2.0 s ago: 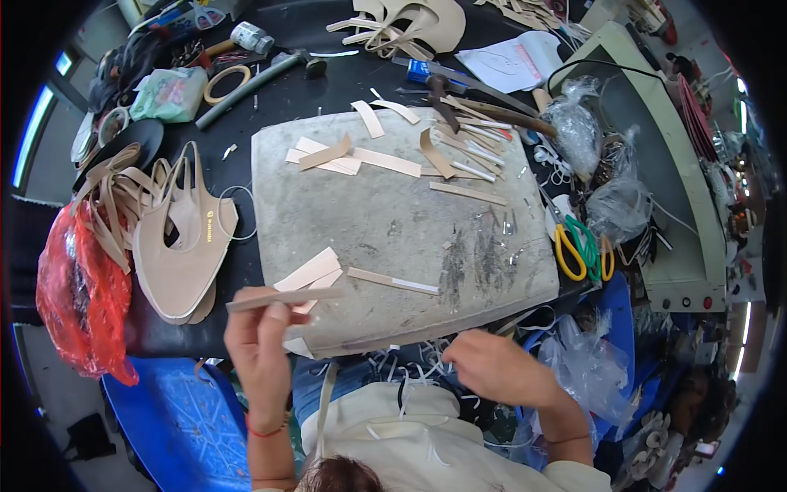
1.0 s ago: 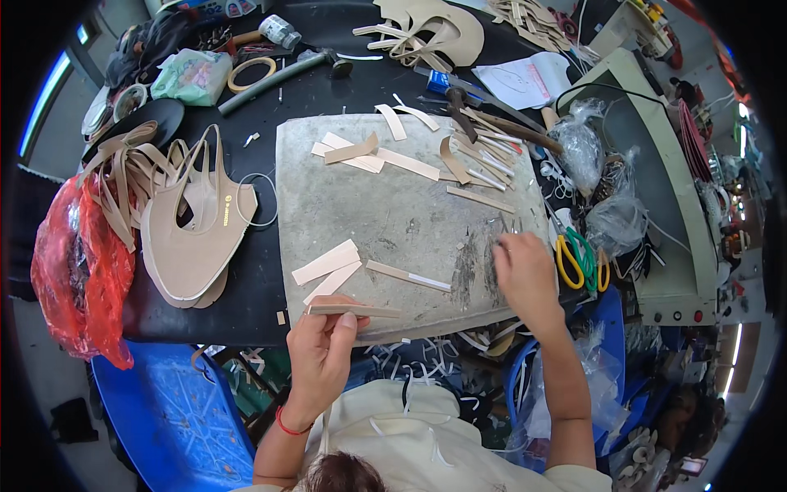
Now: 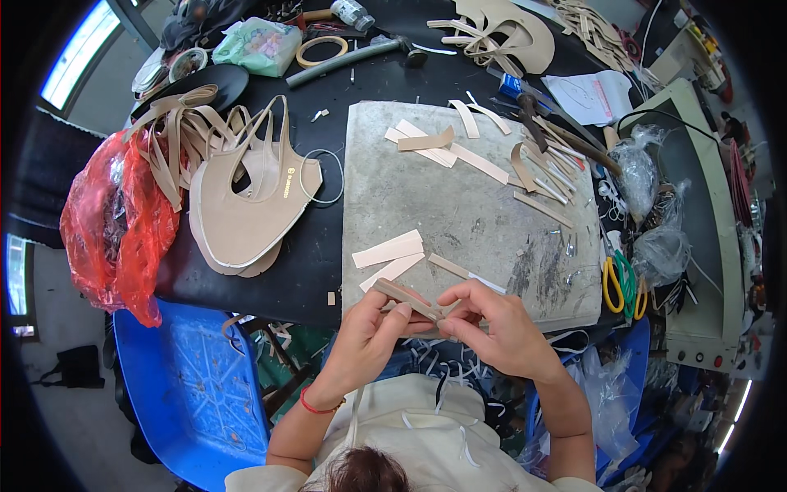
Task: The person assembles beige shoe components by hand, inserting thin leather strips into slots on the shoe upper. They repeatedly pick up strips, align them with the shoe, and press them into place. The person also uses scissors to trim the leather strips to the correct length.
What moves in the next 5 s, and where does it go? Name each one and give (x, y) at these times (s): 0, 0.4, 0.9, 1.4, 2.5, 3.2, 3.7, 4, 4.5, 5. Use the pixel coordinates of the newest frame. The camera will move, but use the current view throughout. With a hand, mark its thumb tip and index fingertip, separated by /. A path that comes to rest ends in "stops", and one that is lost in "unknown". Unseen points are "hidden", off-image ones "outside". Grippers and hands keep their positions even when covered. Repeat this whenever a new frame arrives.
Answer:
beige shoe upper: (251, 213) (251, 213) (249, 196) (178, 206) (337, 315) (329, 310) (336, 332) (338, 323) (329, 318) (339, 308)
thin tan leather strip: (409, 300) (390, 282) (443, 263) (453, 269) (406, 298) (409, 318) (430, 323) (424, 321) (412, 315) (398, 253)
left hand: (403, 306)/(418, 294) (381, 286)/(395, 274) (295, 143)/(276, 130) (145, 224)/(134, 202) (388, 324)/(378, 284) (388, 314)/(389, 293) (396, 329)/(401, 309) (395, 329)/(402, 309) (383, 323)/(390, 316) (378, 254)/(371, 256)
right hand: (447, 323)/(447, 303) (440, 310)/(445, 276) (461, 277)/(454, 265) (463, 286)/(456, 275) (434, 304)/(428, 291) (422, 322)/(420, 316) (423, 326)/(436, 307) (423, 325)/(438, 309) (428, 311)/(440, 285) (426, 240)/(430, 231)

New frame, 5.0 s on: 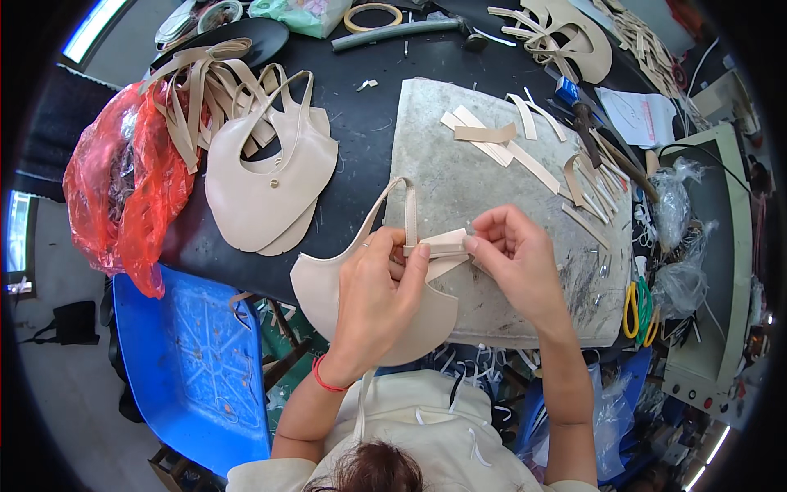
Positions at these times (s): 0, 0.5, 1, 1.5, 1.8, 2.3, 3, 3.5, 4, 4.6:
beige shoe upper: (369, 301) (368, 301) (332, 314) (198, 199) (258, 192) stops
thin tan leather strip: (439, 250) (444, 254) (446, 314) (346, 216) (335, 195) stops
thin tan leather strip: (509, 287) (509, 287) (506, 282) (503, 279) (499, 282) (455, 323) (446, 308) (454, 311) (448, 290) (449, 292)
wide pale beige strip: (443, 246) (446, 254) (447, 319) (352, 221) (339, 200) stops
left hand: (421, 249)/(411, 249) (418, 259)/(411, 249) (408, 326)/(409, 290) (320, 200)/(327, 175) (354, 242)/(357, 210) (459, 332)/(460, 323) (429, 309)/(437, 300) (445, 313)/(452, 305) (442, 295)/(454, 283) (446, 300)/(454, 281)
right hand: (472, 241)/(477, 231) (489, 241)/(506, 217) (435, 336)/(438, 321) (518, 296)/(527, 277) (512, 298)/(519, 287) (483, 333)/(486, 316) (527, 334)/(524, 329) (592, 273)/(595, 271) (586, 275)/(587, 264) (486, 320)/(491, 301)

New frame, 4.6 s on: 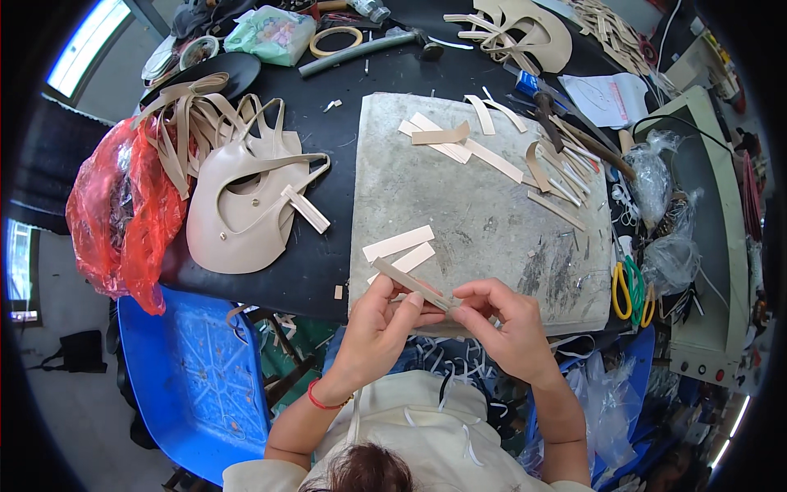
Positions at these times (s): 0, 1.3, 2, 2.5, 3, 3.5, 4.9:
beige shoe upper: (240, 215) (229, 206) (277, 201) (329, 216) (332, 220) (332, 218) (348, 204)
thin tan leather strip: (305, 208) hidden hidden (288, 337) (292, 342) (288, 339) (310, 334)
thin tan leather strip: (418, 287) (468, 240) (369, 279) (362, 315) (360, 317) (386, 320) (415, 260)
wide pale beige strip: (309, 212) hidden hidden (286, 338) (292, 344) (287, 340) (311, 336)
left hand: (416, 294)/(424, 277) (201, 206)/(190, 216) (290, 314)/(323, 288) (363, 322)/(355, 297) (352, 322)/(354, 295) (354, 323)/(366, 309) (395, 282)/(381, 273)
right hand: (459, 311)/(462, 292) (476, 268)/(467, 255) (400, 298)/(388, 282) (391, 319)/(387, 312) (382, 319)/(378, 312) (378, 321)/(384, 305) (441, 250)/(441, 241)

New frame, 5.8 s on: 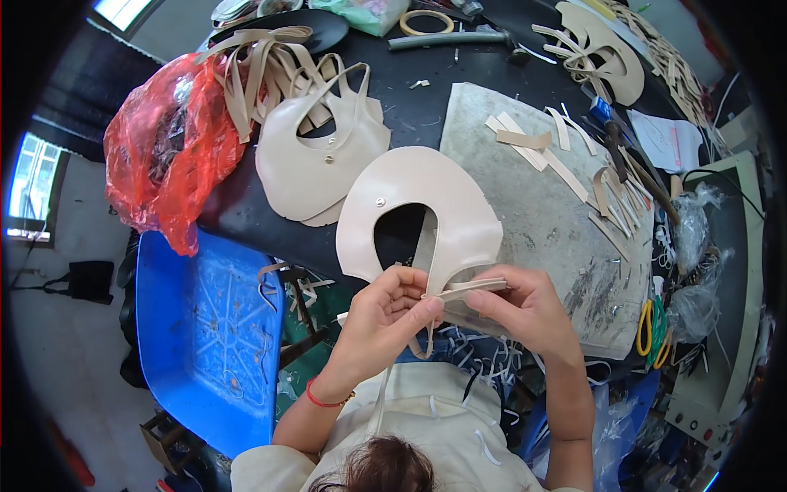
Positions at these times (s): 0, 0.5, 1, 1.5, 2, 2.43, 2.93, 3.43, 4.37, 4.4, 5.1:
beige shoe upper: (418, 199) (406, 191) (409, 194) (411, 199) (465, 74) (607, 54) stops
thin tan leather strip: (471, 288) (461, 296) (465, 298) (472, 301) (574, 206) hidden hidden hidden hidden hidden hidden
thin tan leather strip: hidden hidden hidden hidden hidden hidden (631, 214) (505, 284) (474, 262) (482, 266) (490, 279)
wide pale beige strip: (473, 289) (465, 298) (466, 299) (473, 304) (586, 206) hidden hidden hidden hidden hidden hidden
left hand: (435, 298)/(429, 281) (436, 303)/(428, 286) (438, 306)/(435, 288) (428, 303)/(434, 288) (485, 220)/(481, 164) (482, 289)/(490, 234) (488, 288)/(500, 258) (509, 294)/(514, 288) (464, 255)/(474, 253) (470, 260)/(480, 258) (481, 276)/(490, 276)
right hand: (470, 298)/(464, 290) (466, 309)/(461, 300) (458, 310)/(452, 296) (459, 307)/(454, 303) (543, 199)/(534, 180) (633, 122)/(637, 123) (633, 232)/(634, 226) (534, 306)/(539, 294) (583, 332)/(587, 317) (598, 319)/(601, 309) (539, 314)/(543, 305)

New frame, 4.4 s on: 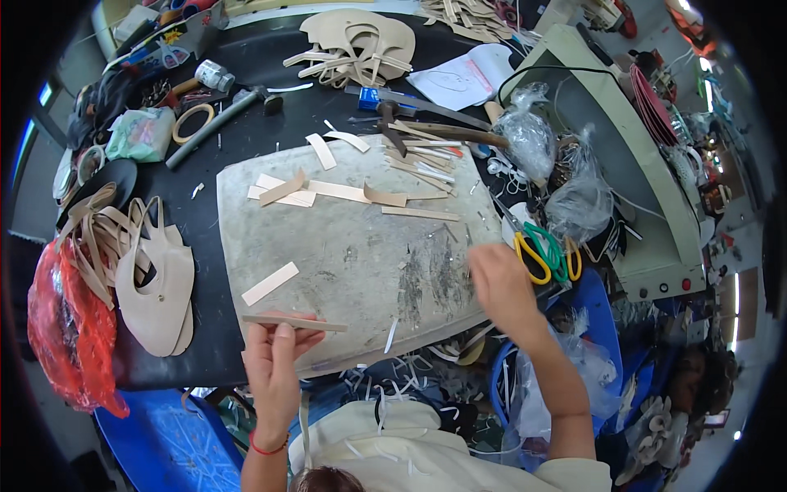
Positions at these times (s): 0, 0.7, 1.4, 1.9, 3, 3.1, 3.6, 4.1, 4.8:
beige shoe upper: (154, 298) (154, 298) (154, 298) (159, 296) (243, 366) (244, 367) (242, 366) (240, 363) (227, 362)
thin tan leather strip: (294, 322) (326, 323) (313, 321) (341, 286) (307, 342) (309, 341) (336, 357) (340, 351) (321, 331)
left hand: (278, 325)/(290, 316) (305, 327)/(317, 321) (288, 324)/(301, 314) (168, 231)/(150, 225) (297, 362)/(290, 331) (291, 361)/(287, 331) (298, 365)/(300, 339) (292, 358)/(305, 345) (277, 346)/(287, 338)
right hand: (461, 290)/(458, 280) (377, 330)/(378, 319) (363, 338)/(361, 306) (350, 304)/(341, 293) (309, 347)/(306, 340) (309, 348)/(306, 343) (310, 363)/(312, 343) (315, 361)/(323, 334) (325, 322)/(328, 296)

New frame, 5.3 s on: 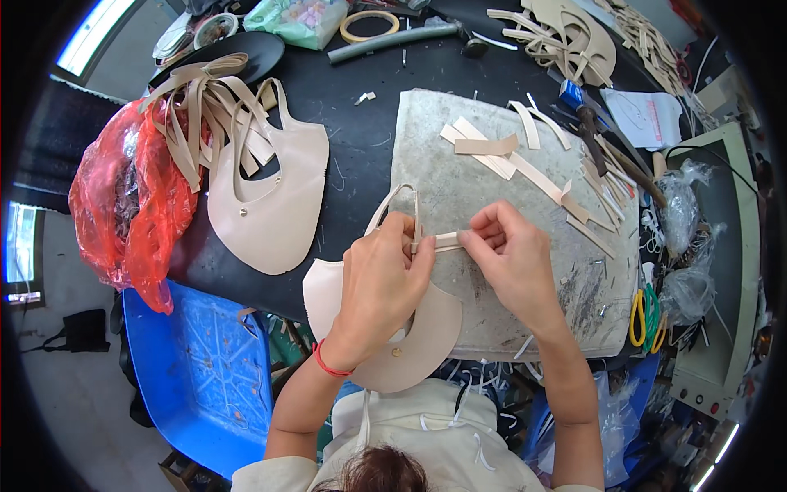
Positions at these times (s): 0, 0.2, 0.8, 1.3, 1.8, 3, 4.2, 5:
beige shoe upper: (381, 320) (382, 322) (273, 334) (268, 216) (268, 216) (268, 216) (268, 216) (313, 195)
thin tan leather strip: (440, 241) (443, 239) (362, 345) (374, 258) (374, 258) (374, 258) (374, 258) hidden
thin tan leather strip: (590, 236) (590, 236) (590, 236) (590, 229) (471, 307) (459, 309) (450, 289) (498, 281)
wide pale beige strip: (440, 242) (444, 240) (372, 353) (377, 262) (377, 262) (377, 262) (377, 262) hidden
left hand: (428, 240)/(411, 235) (428, 242)/(409, 237) (374, 375)/(370, 339) (365, 263)/(370, 233) (481, 322)/(483, 313) (448, 308)/(460, 301) (444, 291)/(455, 288) (393, 339)/(393, 295)
right hand: (465, 233)/(479, 226) (489, 231)/(507, 219) (486, 335)/(492, 306) (589, 247)/(589, 235) (509, 323)/(510, 313) (588, 274)/(591, 270) (492, 329)/(515, 287) (514, 303)/(505, 290)

